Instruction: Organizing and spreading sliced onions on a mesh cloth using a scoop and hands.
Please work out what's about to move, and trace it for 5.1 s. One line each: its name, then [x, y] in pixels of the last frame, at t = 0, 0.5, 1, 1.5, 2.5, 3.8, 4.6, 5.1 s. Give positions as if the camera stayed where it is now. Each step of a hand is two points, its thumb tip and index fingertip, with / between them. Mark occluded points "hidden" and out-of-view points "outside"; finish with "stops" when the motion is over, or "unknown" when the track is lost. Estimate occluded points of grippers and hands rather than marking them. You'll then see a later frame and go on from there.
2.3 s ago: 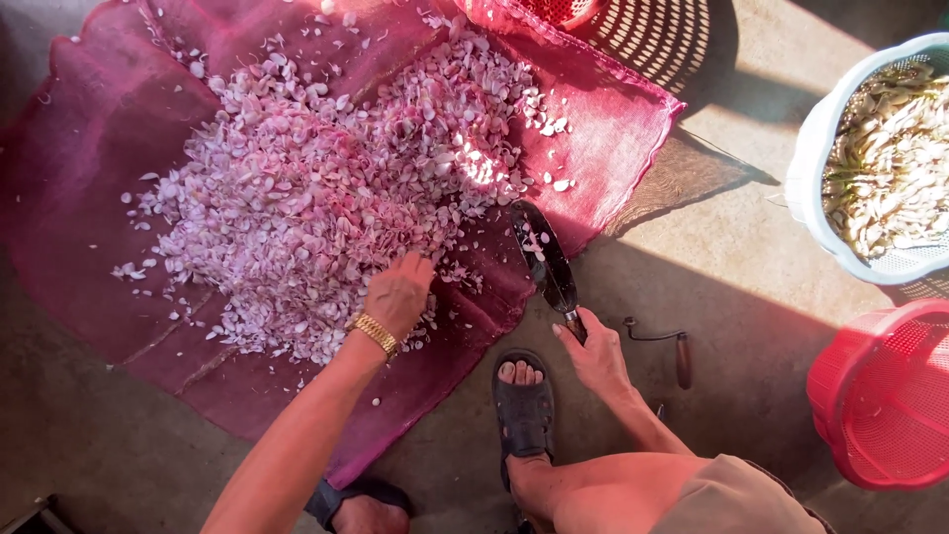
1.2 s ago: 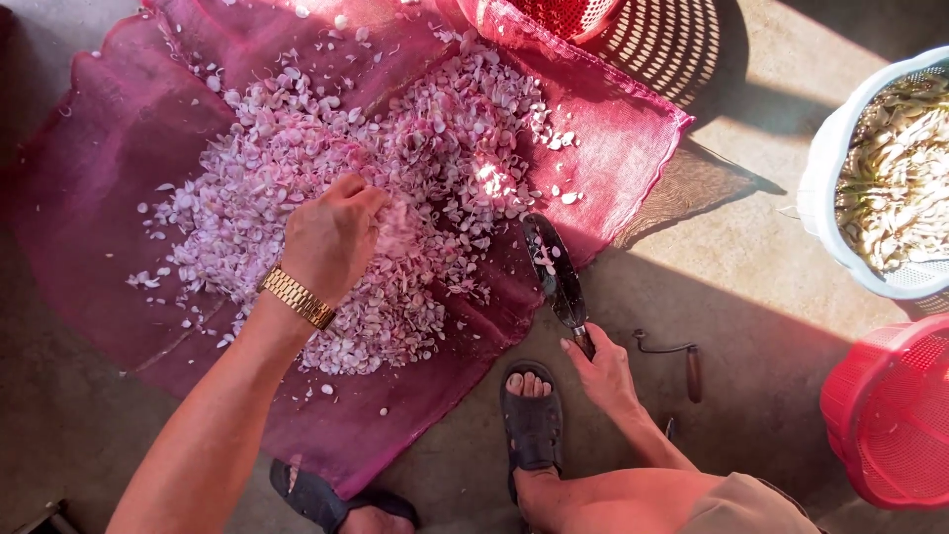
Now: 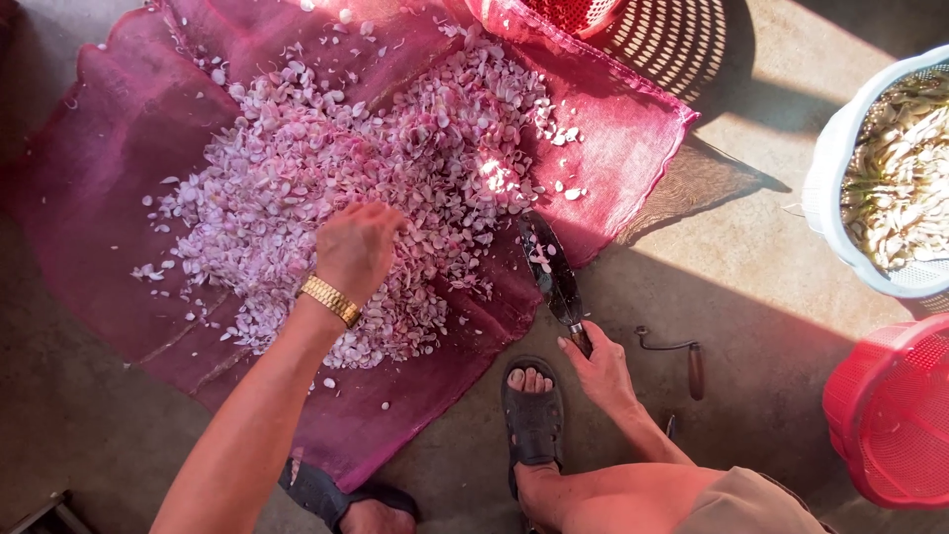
dark metal scoop-like slicer with handle: [553, 276] [557, 278] [560, 278] [576, 280] [578, 277] [564, 262] [553, 263] [544, 268]
left hand: [395, 230]/[391, 233] [441, 252]/[439, 257] [445, 185]/[439, 210] [479, 203]/[474, 189] [456, 205]/[440, 214] [493, 264]/[507, 261] [497, 263]/[497, 254] [489, 249]/[494, 252]
right hand: [559, 341]/[569, 331] [564, 342]/[572, 337] [567, 344]/[576, 337] [575, 342]/[585, 334] [573, 342]/[583, 334] [575, 328]/[588, 311] [571, 329]/[579, 311] [568, 332]/[575, 313]

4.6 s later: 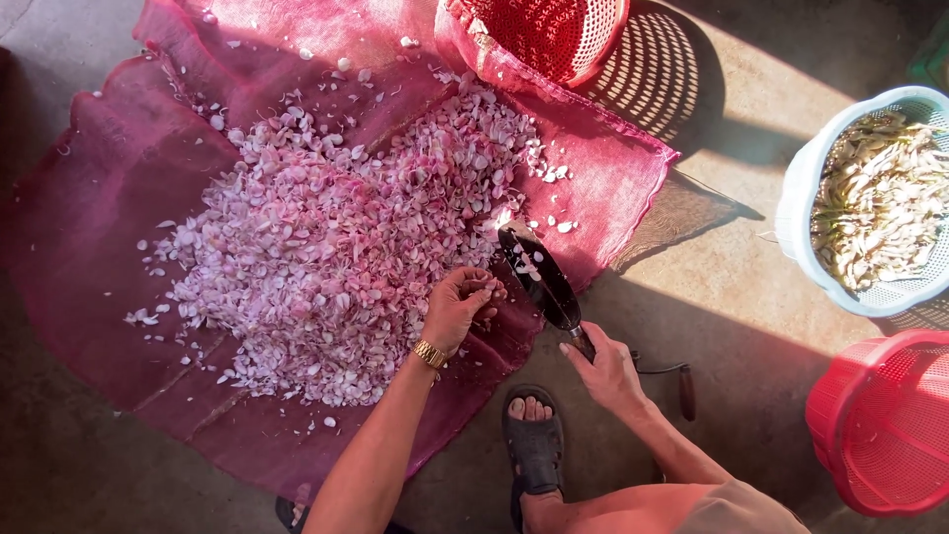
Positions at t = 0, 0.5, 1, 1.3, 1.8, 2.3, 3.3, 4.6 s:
dark metal scoop-like slicer with handle: [544, 283] [536, 289] [518, 300] [526, 290] [596, 256] [570, 274] [520, 294] [520, 284]
left hand: [491, 285]/[491, 276] [483, 272]/[487, 275] [462, 261]/[471, 284] [475, 279]/[484, 274] [504, 274]/[502, 271] [526, 274]/[526, 268] [477, 273]/[486, 280] [511, 285]/[503, 267]
right hand: [565, 347]/[571, 329] [562, 350]/[568, 332] [554, 352]/[561, 335] [562, 346]/[563, 333] [597, 322]/[598, 327] [581, 332]/[591, 322] [561, 347]/[564, 326] [556, 344]/[566, 309]

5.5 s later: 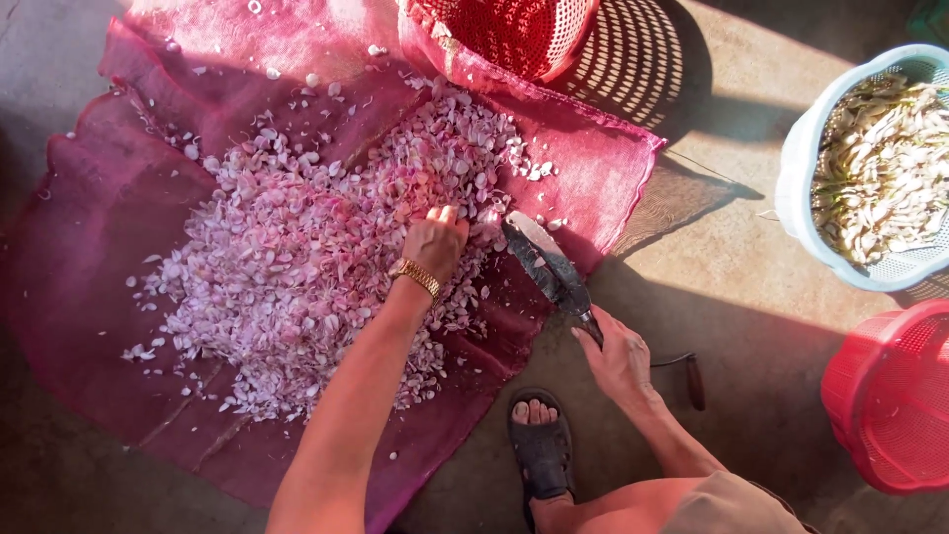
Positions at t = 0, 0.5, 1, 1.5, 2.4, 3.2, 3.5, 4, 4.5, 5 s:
dark metal scoop-like slicer with handle: [552, 271] [553, 266] [525, 282] [509, 298] [552, 270] [562, 271] [561, 270] stops
left hand: [453, 228]/[452, 229] [444, 231]/[440, 223] [445, 249]/[476, 274] [459, 277]/[464, 288] [443, 216]/[446, 223] [427, 263]/[425, 227] [418, 235]/[432, 215] [438, 248]/[441, 252] [431, 243]/[435, 235] [459, 238]/[455, 243]
right hand: [570, 332]/[587, 305] [571, 329]/[585, 306] [561, 335]/[569, 317] [553, 349]/[559, 330] [577, 326]/[589, 312] [581, 327]/[591, 315] [579, 329]/[588, 317] [575, 335]/[585, 320] stops

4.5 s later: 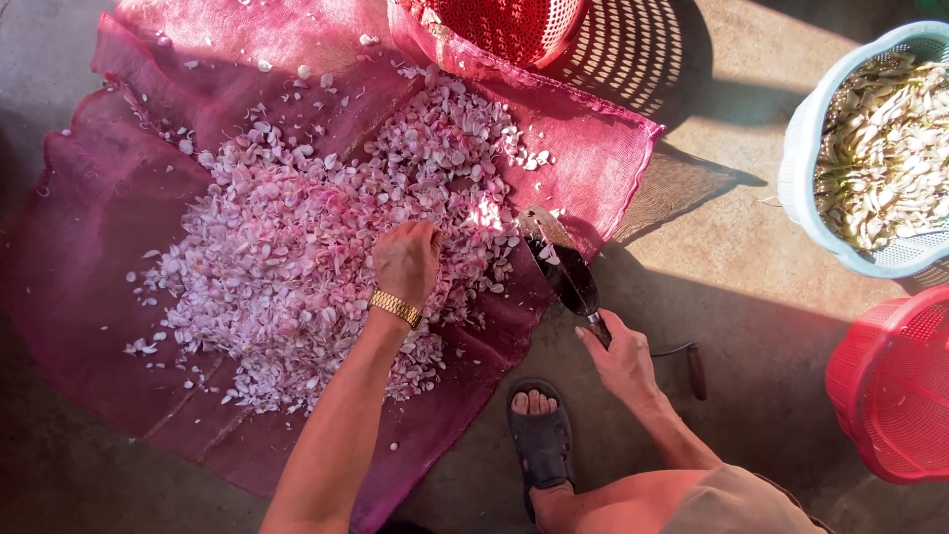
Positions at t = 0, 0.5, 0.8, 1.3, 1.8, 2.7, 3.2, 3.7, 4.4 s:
dark metal scoop-like slicer with handle: [562, 268] [558, 271] [559, 267] [550, 272] [552, 273] [551, 275] [525, 283] [508, 298] [511, 285]
left hand: [431, 238]/[435, 230] [460, 233]/[456, 237] [454, 249]/[449, 247] [473, 264]/[474, 252] [436, 234]/[440, 242] [463, 255]/[469, 250] [452, 263]/[467, 270] [457, 276]/[462, 285] [476, 286]/[478, 293]
right hand: [576, 333]/[591, 316] [574, 334]/[587, 318] [573, 332]/[587, 315] [567, 335]/[579, 319] [569, 336]/[581, 321] [567, 340]/[578, 323] [556, 343]/[564, 322] [546, 356]/[552, 335] [549, 345]/[558, 318]

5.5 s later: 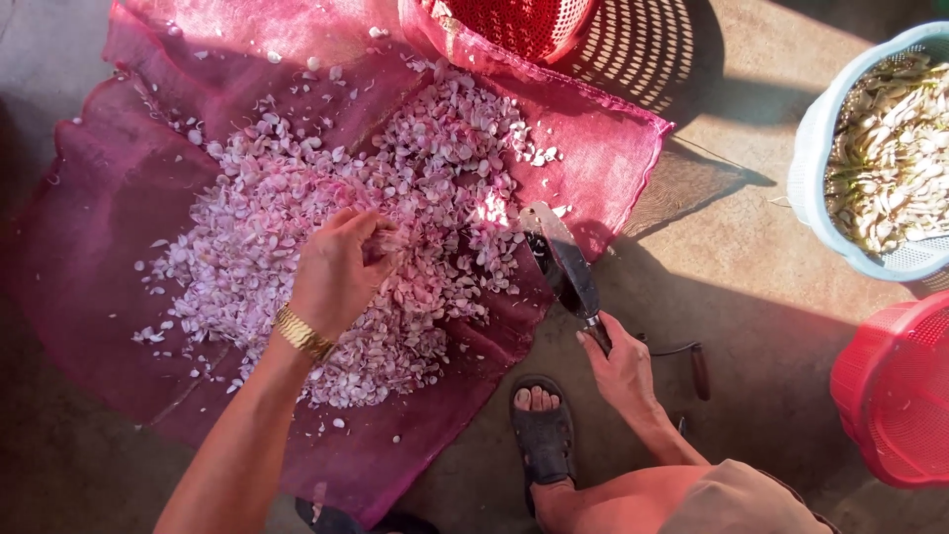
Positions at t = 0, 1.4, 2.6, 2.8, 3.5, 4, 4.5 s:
dark metal scoop-like slicer with handle: [562, 270] [552, 274] [545, 280] [543, 280] [519, 291] [575, 268] [580, 272]
left hand: [400, 250]/[392, 229] [417, 253]/[415, 257] [460, 248]/[461, 254] [467, 248]/[475, 253] [472, 264]/[477, 286] [438, 159]/[428, 113] [461, 226]/[453, 222]
right hand: [578, 336]/[595, 314] [568, 342]/[582, 320] [564, 345]/[578, 321] [565, 344]/[574, 323] [557, 350]/[562, 326] [586, 330]/[598, 317] [594, 336]/[604, 323]

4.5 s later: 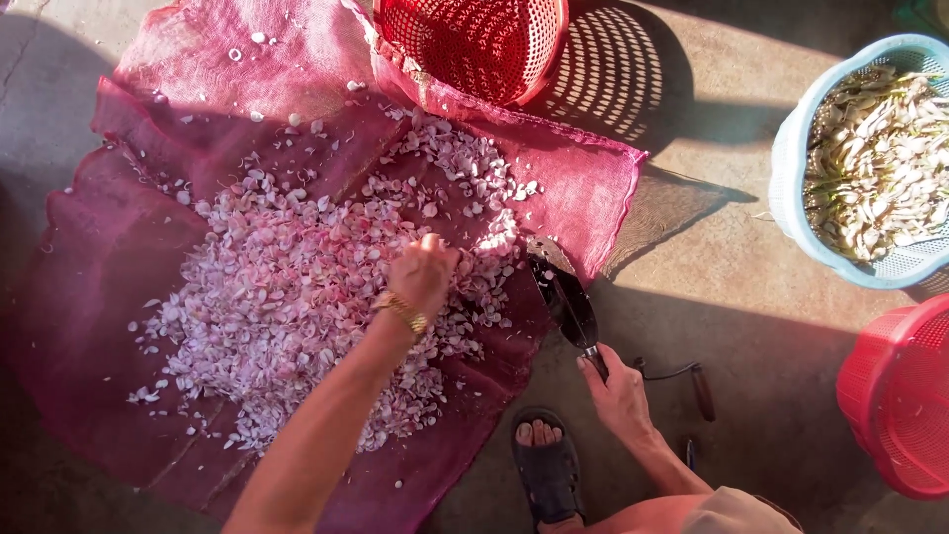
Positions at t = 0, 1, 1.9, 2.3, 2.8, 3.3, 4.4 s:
dark metal scoop-like slicer with handle: [564, 300] [559, 302] [562, 300] [562, 299] [569, 286] [560, 294] [540, 302]
left hand: [442, 261]/[435, 257] [404, 252]/[399, 267] [465, 202]/[462, 189] [467, 226]/[461, 205] [455, 236]/[452, 240] [451, 239]/[446, 227] [461, 315]/[462, 304]
right hand: [581, 364]/[591, 349] [569, 367]/[580, 352] [573, 372]/[584, 352] [573, 369]/[585, 348] [582, 351]/[599, 330] [578, 357]/[592, 331] [565, 365]/[574, 344]

